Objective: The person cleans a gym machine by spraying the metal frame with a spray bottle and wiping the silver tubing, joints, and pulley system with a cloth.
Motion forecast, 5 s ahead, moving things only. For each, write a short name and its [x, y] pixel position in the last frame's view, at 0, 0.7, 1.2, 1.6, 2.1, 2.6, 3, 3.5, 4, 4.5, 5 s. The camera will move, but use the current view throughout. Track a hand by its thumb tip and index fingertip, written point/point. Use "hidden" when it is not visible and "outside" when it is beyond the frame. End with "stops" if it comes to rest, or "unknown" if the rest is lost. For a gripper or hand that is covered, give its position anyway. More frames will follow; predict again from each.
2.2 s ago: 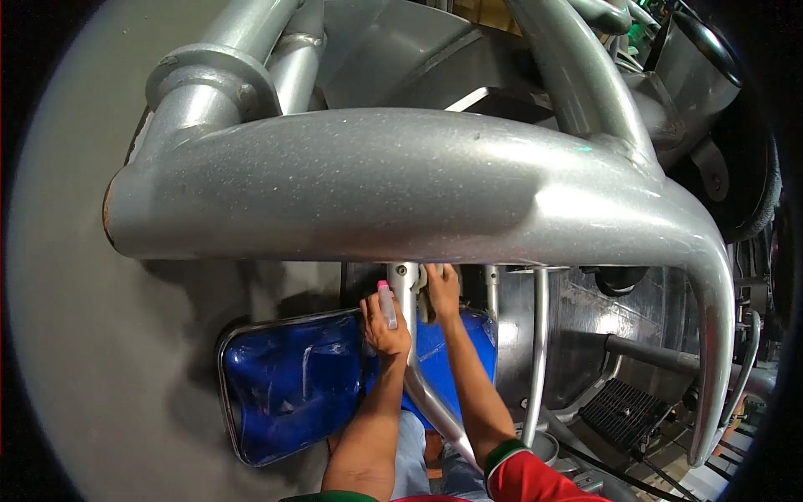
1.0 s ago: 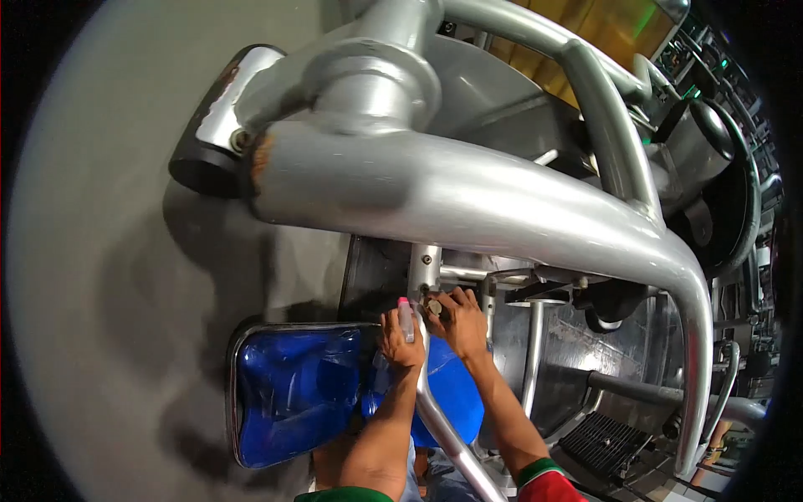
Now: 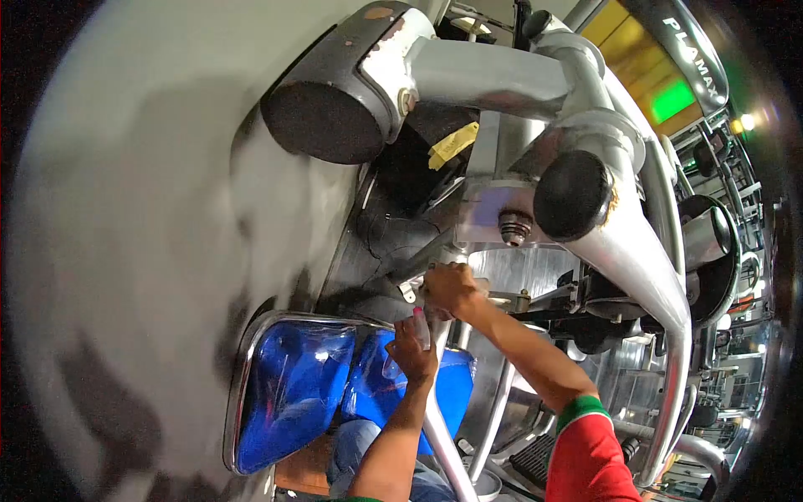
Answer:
clear spray bottle with pink nozzle: [422, 330] [422, 330] [417, 337] [453, 300] [472, 296] [451, 278] [467, 280] [461, 287] [454, 292] [450, 293] [447, 289]
khaki cleaning cloth: [433, 299] [430, 284] [455, 325] [459, 355] [483, 346] [506, 246] [537, 250] [525, 252] [534, 258] [493, 266] [466, 256]
left hand: [431, 328]/[411, 312] [435, 327]/[418, 313] [429, 326]/[420, 325] [471, 289]/[464, 294] [498, 285]/[483, 285] [476, 275]/[468, 277] [496, 281]/[478, 279] [485, 290]/[476, 290] [477, 299]/[469, 295] stops
right hand: [431, 298]/[435, 293] [429, 289]/[432, 281] [452, 316]/[459, 309] [469, 343]/[467, 335] [497, 336]/[500, 321] [511, 242]/[532, 238] [566, 239]/[576, 239] [541, 248]/[550, 248] [559, 256]/[562, 255] [503, 258]/[515, 258] [455, 261]/[473, 251]

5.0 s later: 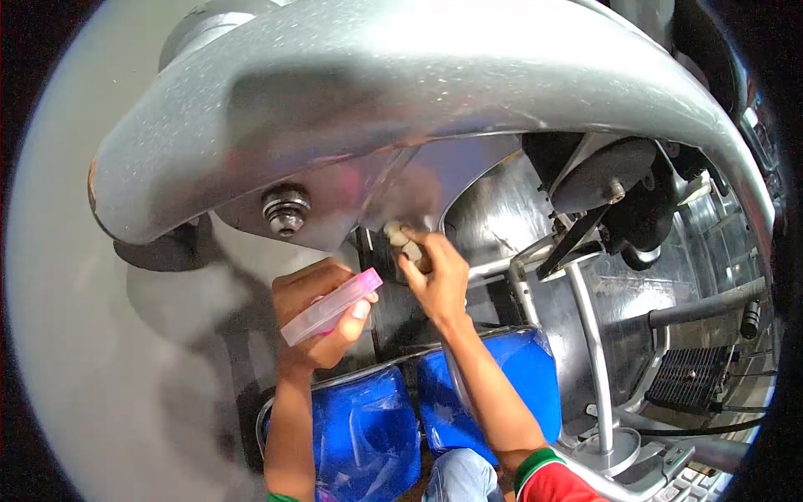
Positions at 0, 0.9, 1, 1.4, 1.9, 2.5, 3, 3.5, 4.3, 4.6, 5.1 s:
clear spray bottle with pink nozzle: [330, 310] [282, 329] [282, 330] [244, 325] [181, 321] [180, 311] [248, 315] [270, 319] [338, 326] [482, 372] [595, 314]
khaki cleaning cloth: [405, 246] [445, 250] [434, 258] [377, 240] [285, 251] [396, 266] [392, 261] [374, 252] [469, 324] [589, 374] [655, 350]
left hand: [366, 306]/[367, 299] [311, 302]/[311, 298] [306, 303]/[310, 299] [254, 306]/[293, 292] [178, 309]/[216, 283] [182, 305]/[222, 286] [275, 313]/[291, 299] [303, 317]/[313, 306] [374, 325]/[381, 320] [522, 356]/[510, 350] [636, 278]/[608, 294]
right hand: [399, 259]/[408, 236] [466, 221]/[489, 196] [437, 233]/[468, 200] [363, 246]/[370, 206] [262, 263]/[272, 205] [389, 264]/[386, 213] [385, 271]/[390, 246] [384, 214]/[408, 199] [480, 299]/[479, 291] [604, 347]/[605, 331] [665, 337]/[667, 309]

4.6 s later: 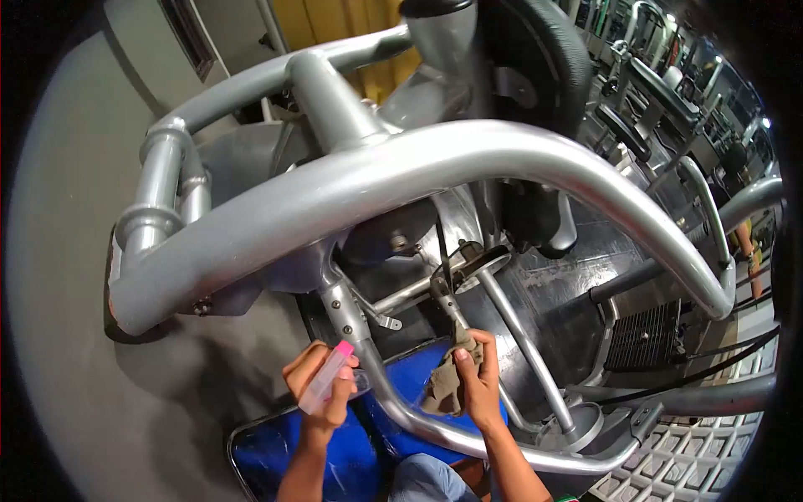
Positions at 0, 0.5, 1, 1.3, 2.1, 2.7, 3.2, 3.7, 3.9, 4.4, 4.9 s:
clear spray bottle with pink nozzle: [327, 379] [347, 338] [317, 394] [329, 402] [316, 413] [337, 390] [394, 395] [432, 434] [426, 434] [412, 402] [401, 379]
khaki cleaning cloth: [450, 373] [481, 349] [386, 258] [397, 248] [364, 296] [432, 291] [426, 289] [445, 288] [429, 278] [430, 318] [487, 290]
left hand: [349, 366]/[352, 363] [366, 314]/[379, 321] [328, 375]/[349, 378] [339, 383]/[359, 383] [324, 399]/[345, 398] [344, 379]/[362, 381] [406, 380]/[413, 380] [445, 418]/[450, 415] [433, 420]/[441, 417] [416, 388]/[427, 386] [413, 367]/[420, 367]
right hand: [457, 349]/[461, 335] [487, 338]/[492, 313] [379, 287]/[392, 245] [397, 276]/[402, 231] [361, 302]/[372, 275] [427, 282]/[434, 264] [431, 257]/[426, 257] [445, 263]/[438, 244] [432, 262]/[428, 246] [424, 280]/[412, 289] [498, 258]/[477, 255]

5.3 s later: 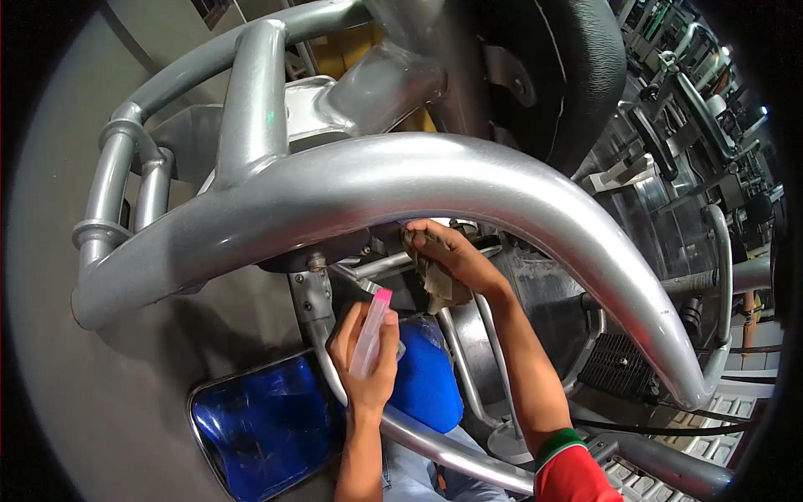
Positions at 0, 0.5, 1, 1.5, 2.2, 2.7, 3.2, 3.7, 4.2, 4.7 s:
clear spray bottle with pink nozzle: [370, 335] [379, 291] [369, 333] [363, 316] [387, 290] [400, 293] [399, 294] [430, 297] [432, 283] [432, 280]
khaki cleaning cloth: [435, 276] [422, 282] [393, 269] [416, 276] [421, 289] [431, 285] [428, 285] [453, 311] [490, 320] [447, 261]
left hand: [386, 317]/[390, 322] [396, 270]/[397, 279] [383, 312]/[387, 319] [364, 296]/[377, 300] [388, 275]/[395, 277] [407, 280]/[404, 272] [409, 282]/[401, 273] [442, 291]/[441, 295] [444, 277]/[439, 282] [444, 276]/[440, 280]
right hand: [414, 238]/[405, 236] [418, 248]/[409, 244] [391, 230]/[397, 217] [405, 247]/[399, 236] [412, 266]/[408, 258] [429, 276]/[432, 271] [426, 273]/[427, 268] [454, 298]/[455, 295] [492, 307]/[492, 304] [446, 269]/[449, 255]

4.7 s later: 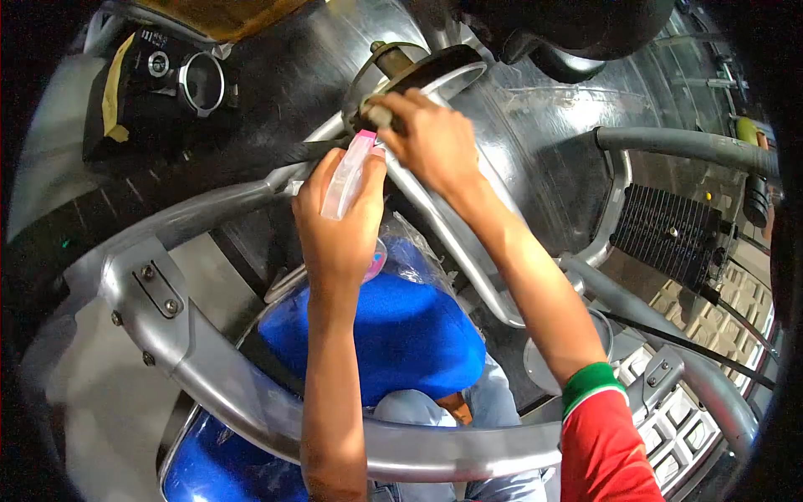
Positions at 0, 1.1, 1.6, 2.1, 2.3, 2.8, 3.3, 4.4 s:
clear spray bottle with pink nozzle: [348, 177] [370, 177] [369, 180] [352, 181] [351, 182] [352, 182] [353, 183] [367, 187]
khaki cleaning cloth: [379, 115] [481, 101] [479, 101] [420, 121] [410, 137] [381, 164] [381, 168] [459, 110]
left hand: [376, 155]/[370, 168] [400, 154]/[396, 182] [399, 160]/[397, 172] [380, 158]/[373, 188] [380, 159]/[369, 187] [380, 159]/[371, 187] [381, 159]/[369, 189] [397, 170]/[381, 189]
right hand: [384, 132]/[379, 102] [495, 58]/[490, 62] [490, 57]/[481, 59] [459, 78]/[455, 79] [432, 99]/[433, 99] [385, 143]/[388, 139] [393, 131]/[395, 133] [468, 75]/[455, 86]

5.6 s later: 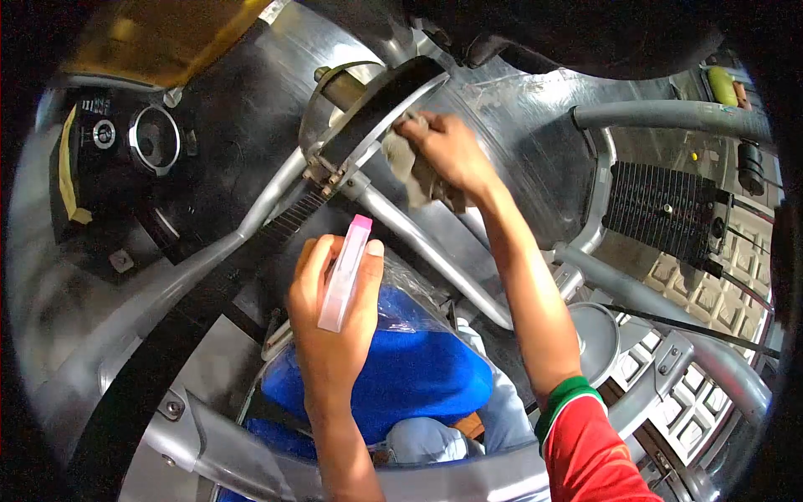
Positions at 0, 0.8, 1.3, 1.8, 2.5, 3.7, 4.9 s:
clear spray bottle with pink nozzle: [344, 274] [371, 278] [374, 280] [376, 278] [383, 277] [390, 279] [454, 302]
khaki cleaning cloth: [417, 168] [489, 228] [404, 126] [464, 179] [415, 174] [493, 248] [476, 209]
left hand: [379, 250]/[361, 265] [403, 252]/[397, 270] [409, 254]/[393, 284] [405, 253]/[393, 278] [416, 254]/[406, 267] [418, 268]/[385, 262] [484, 294]/[459, 313]
right hand: [402, 126]/[405, 136] [501, 203]/[495, 197] [404, 137]/[413, 116] [443, 145]/[450, 156] [425, 188]/[412, 158] [491, 260]/[482, 236] [475, 217]/[477, 193]

